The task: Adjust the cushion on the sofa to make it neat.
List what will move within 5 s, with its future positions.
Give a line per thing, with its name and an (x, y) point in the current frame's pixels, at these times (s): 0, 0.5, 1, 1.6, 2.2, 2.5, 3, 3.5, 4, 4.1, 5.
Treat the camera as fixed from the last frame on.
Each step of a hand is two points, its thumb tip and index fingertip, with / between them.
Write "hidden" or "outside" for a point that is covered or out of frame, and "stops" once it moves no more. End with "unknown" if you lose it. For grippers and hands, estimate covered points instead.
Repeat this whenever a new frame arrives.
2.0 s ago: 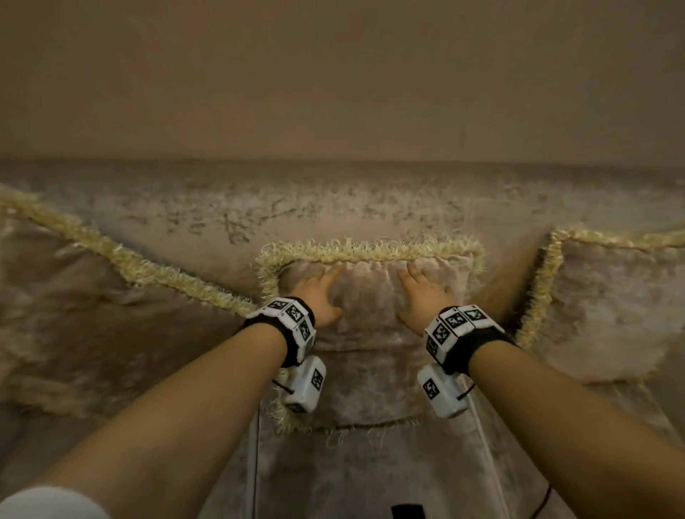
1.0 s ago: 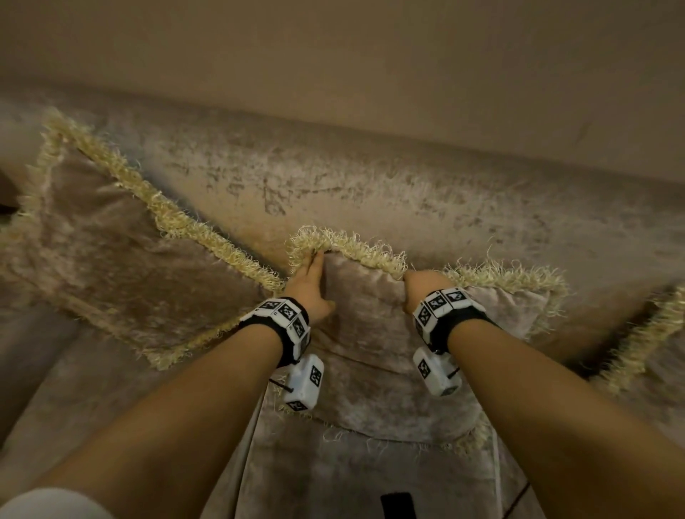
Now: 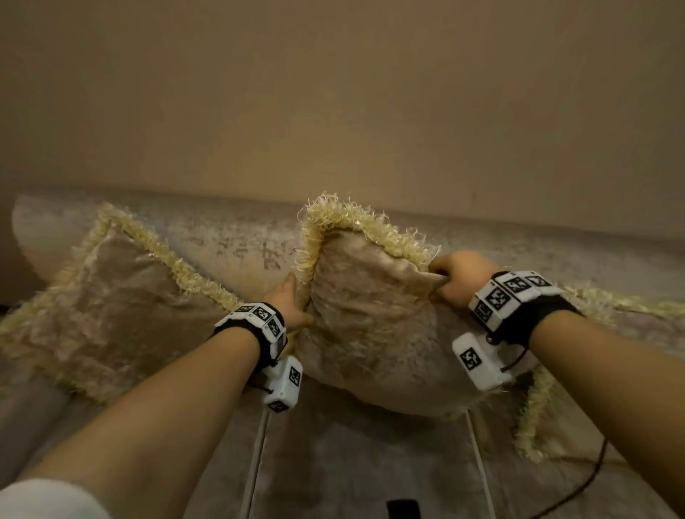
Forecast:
taupe velvet cushion with yellow fringe: (405, 326) (400, 311) (405, 321) (399, 335) (394, 332) (383, 335) stops
left hand: (325, 319)/(296, 269) (336, 272)/(321, 270) (346, 281)/(337, 280) (347, 300)/(341, 304) (366, 328)/(338, 288) (372, 340)/(344, 288) (395, 399)/(374, 329) (466, 513)/(447, 405) outside/(647, 451) outside outside
right hand: (434, 296)/(438, 290) (470, 290)/(471, 278) (472, 314)/(473, 302) (451, 328)/(449, 326) (437, 338)/(450, 299) (439, 352)/(450, 310) (464, 406)/(471, 353) (521, 504)/(530, 417) outside outside outside

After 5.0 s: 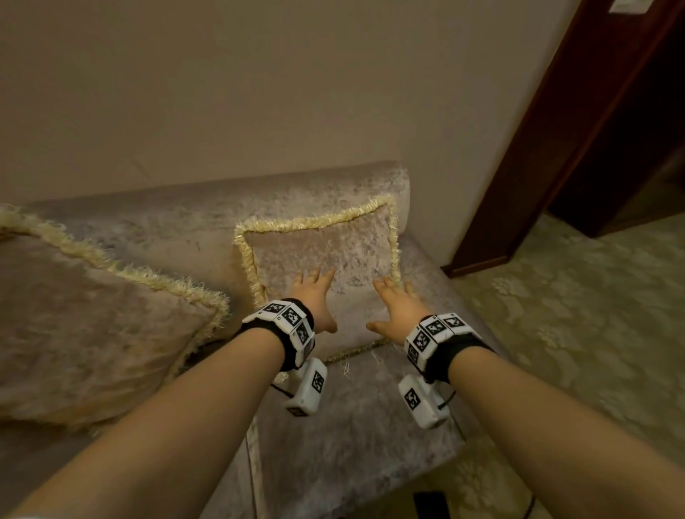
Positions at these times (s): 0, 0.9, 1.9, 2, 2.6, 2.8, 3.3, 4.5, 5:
taupe velvet cushion with yellow fringe: (326, 280) (326, 280) (336, 281) (336, 280) (336, 246) (337, 221) (343, 227) (325, 261) (325, 261)
left hand: (339, 327)/(332, 266) (294, 260)/(278, 227) (289, 278)/(260, 257) (286, 280)/(258, 255) (289, 261)/(260, 246) (282, 231)/(263, 220) (292, 188)/(289, 197) (287, 230)/(290, 230) (293, 231)/(290, 233)
right hand: (366, 321)/(376, 276) (330, 244)/(326, 218) (332, 241)/(328, 243) (332, 240)/(330, 242) (354, 188)/(342, 192) (354, 160)/(343, 165) (388, 184)/(385, 187) (357, 228)/(357, 227) (358, 229)/(360, 226)

